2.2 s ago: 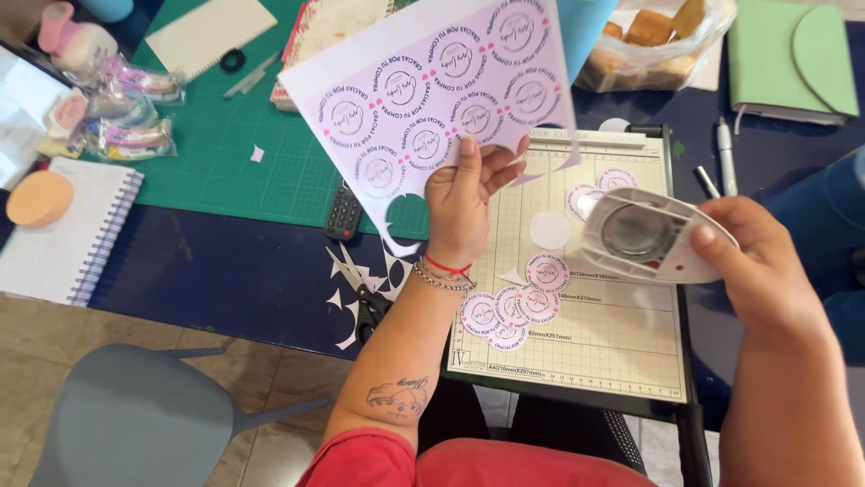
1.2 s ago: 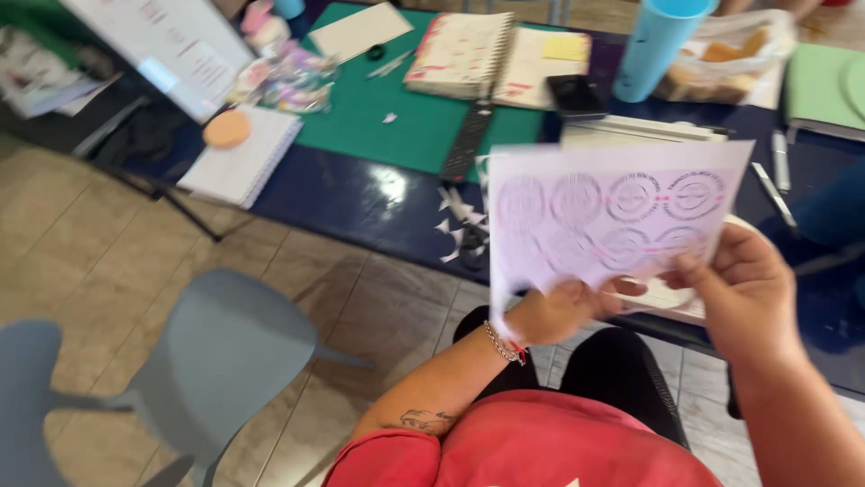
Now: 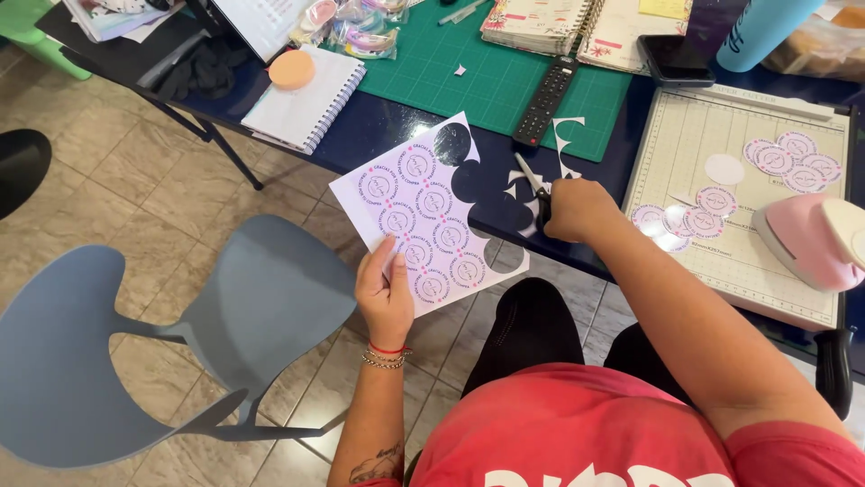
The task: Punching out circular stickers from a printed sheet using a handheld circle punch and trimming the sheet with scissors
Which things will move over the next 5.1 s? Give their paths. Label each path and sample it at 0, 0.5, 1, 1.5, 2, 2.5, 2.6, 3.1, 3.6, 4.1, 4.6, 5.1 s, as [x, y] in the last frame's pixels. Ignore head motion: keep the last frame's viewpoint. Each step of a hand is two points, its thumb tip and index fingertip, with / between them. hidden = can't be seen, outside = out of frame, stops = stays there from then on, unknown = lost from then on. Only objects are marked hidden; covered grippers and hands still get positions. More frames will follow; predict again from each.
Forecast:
printed lilac sticker sheet: [423, 221] [415, 201] [473, 186] [485, 184] [497, 165] [507, 177] [506, 177] [521, 197] [523, 204] [526, 214] [527, 220] [520, 220]
black-handled scissors: [539, 192] [573, 203] [565, 289] [572, 273] [567, 249] [570, 250] [570, 250] [575, 246] [573, 249] [574, 242] [572, 238] [565, 238]
left hand: [399, 256]/[391, 238] [407, 250]/[394, 231] [465, 236]/[452, 211] [477, 234]/[463, 209] [482, 198]/[472, 172] [492, 212]/[485, 184] [493, 214]/[485, 187] [503, 222]/[498, 196] [507, 230]/[502, 203] [510, 239]/[504, 211] [509, 243]/[505, 215] [506, 245]/[503, 218]
right hand: [554, 224]/[559, 205] [561, 247]/[564, 224] [569, 324]/[555, 294] [570, 306]/[563, 284] [558, 273]/[558, 259] [558, 267]/[557, 258] [559, 269]/[559, 260] [561, 265]/[562, 257] [557, 269]/[557, 257] [558, 261]/[555, 251] stops

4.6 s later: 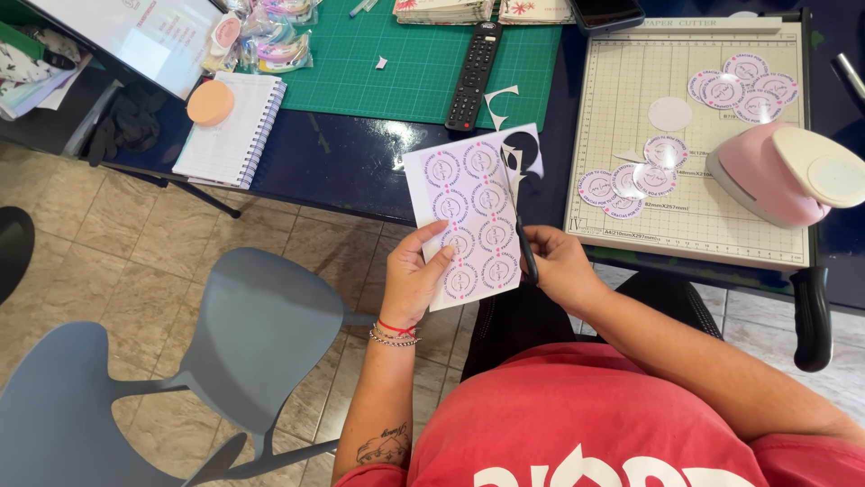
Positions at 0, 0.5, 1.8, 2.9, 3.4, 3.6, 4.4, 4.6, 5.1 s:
printed lilac sticker sheet: [465, 221] [460, 221] [409, 221] [532, 143] outside outside outside outside outside
pink and white circle punch: [781, 174] [781, 174] [781, 174] [811, 160] [778, 102] [791, 58] [859, 47] [835, 62] [825, 61]
black-handled scissors: [519, 226] [515, 226] [488, 167] hidden [491, 168] stops
left hand: [451, 248]/[443, 219] [450, 250]/[442, 222] [398, 252]/[387, 229] [525, 198]/[521, 184] [808, 71]/outside [793, 21]/outside [690, 32]/outside [681, 39]/outside [685, 33]/outside
right hand: [510, 259]/[505, 241] [509, 253]/[508, 239] [508, 196]/[513, 176] [863, 151]/outside [824, 56]/[748, 57] outside/[799, 19] outside outside outside/[858, 24]

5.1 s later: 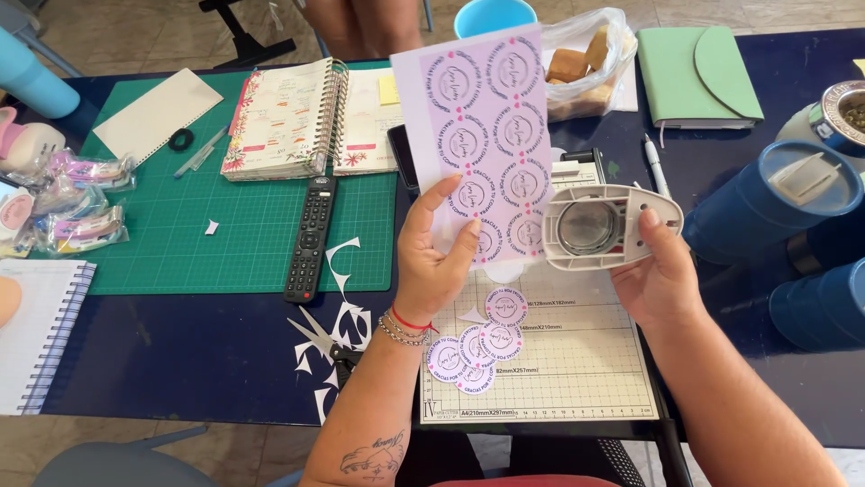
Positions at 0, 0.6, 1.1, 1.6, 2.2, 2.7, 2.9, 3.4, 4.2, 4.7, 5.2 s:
printed lilac sticker sheet: [476, 149] [487, 148] [495, 149] [515, 162] [513, 162] [515, 166] [508, 161] stops
pink and white circle punch: [610, 226] [595, 233] [583, 243] [575, 247] [572, 252] [568, 255] [577, 245] stops
left hand: [474, 225]/[456, 181] [488, 228]/[467, 180] [492, 235]/[470, 177] [493, 244]/[483, 184] [492, 244]/[479, 182] [490, 247]/[478, 182] [493, 248]/[477, 180] [497, 247]/[477, 177] stops
right hand: [648, 211]/[623, 199] [621, 222]/[611, 196] [605, 225]/[597, 199] [602, 236]/[601, 209] [603, 240]/[601, 214] [596, 238]/[591, 213] [604, 224]/[595, 205] [608, 233]/[605, 209] [608, 221]/[594, 209] [607, 220]/[594, 213] [610, 223]/[597, 215]

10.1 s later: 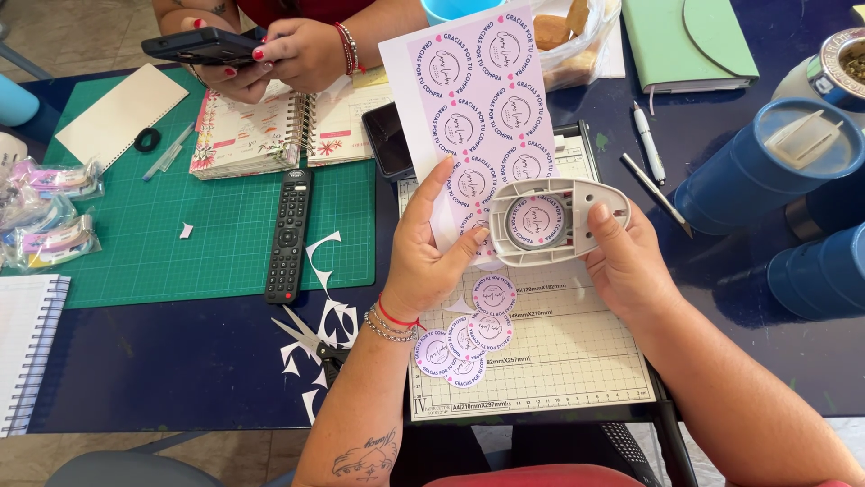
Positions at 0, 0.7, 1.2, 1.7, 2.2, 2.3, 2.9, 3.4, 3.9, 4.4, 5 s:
printed lilac sticker sheet: [476, 137] [476, 137] [475, 137] [475, 137] [474, 138] [474, 138] [475, 136] [477, 137] [441, 136] [452, 108] [450, 120]
pink and white circle punch: [558, 221] [558, 221] [558, 221] [557, 221] [557, 222] [556, 222] [557, 221] [563, 221] [600, 206] stops
left hand: [483, 229]/[447, 160] [484, 230]/[448, 160] [482, 230]/[447, 161] [482, 230]/[447, 161] [481, 231]/[447, 162] [483, 231]/[446, 162] [486, 234]/[449, 164] [485, 237]/[446, 165] [610, 245]/[647, 149] [603, 241]/[612, 174] [602, 226]/[625, 157]
right hand: [594, 197]/[585, 197] [593, 198]/[584, 197] [596, 199]/[587, 197] [593, 201]/[586, 196] [592, 202]/[585, 196] [592, 201]/[584, 194] [602, 205]/[591, 189] [602, 204]/[598, 187] [587, 220]/[600, 184] [627, 218]/[638, 175] [628, 208]/[642, 186]

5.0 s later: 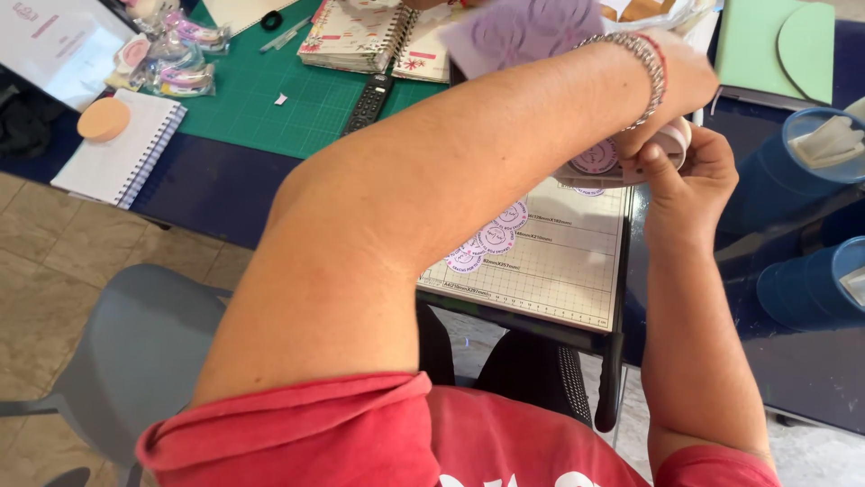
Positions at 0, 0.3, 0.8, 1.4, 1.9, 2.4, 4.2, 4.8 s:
printed lilac sticker sheet: [527, 38] [566, 44] [534, 104] [545, 52] [520, 70] [522, 79] [488, 88] [521, 91]
pink and white circle punch: [624, 154] [709, 150] [648, 119] [598, 152] [588, 174] [582, 167] [620, 150] [630, 157]
left hand: [623, 167]/[664, 116] [732, 111]/[760, 118] [516, 213]/[516, 199] [525, 101]/[537, 88] [498, 111]/[520, 117] [501, 119]/[518, 135] [501, 150]/[510, 146] [506, 118]/[518, 112]
right hand: [646, 147]/[669, 141] [687, 133]/[725, 142] [639, 141]/[694, 115] [639, 141]/[641, 141] [625, 167]/[639, 161] [605, 146]/[609, 135] [645, 135]/[649, 125] [672, 142]/[669, 148]

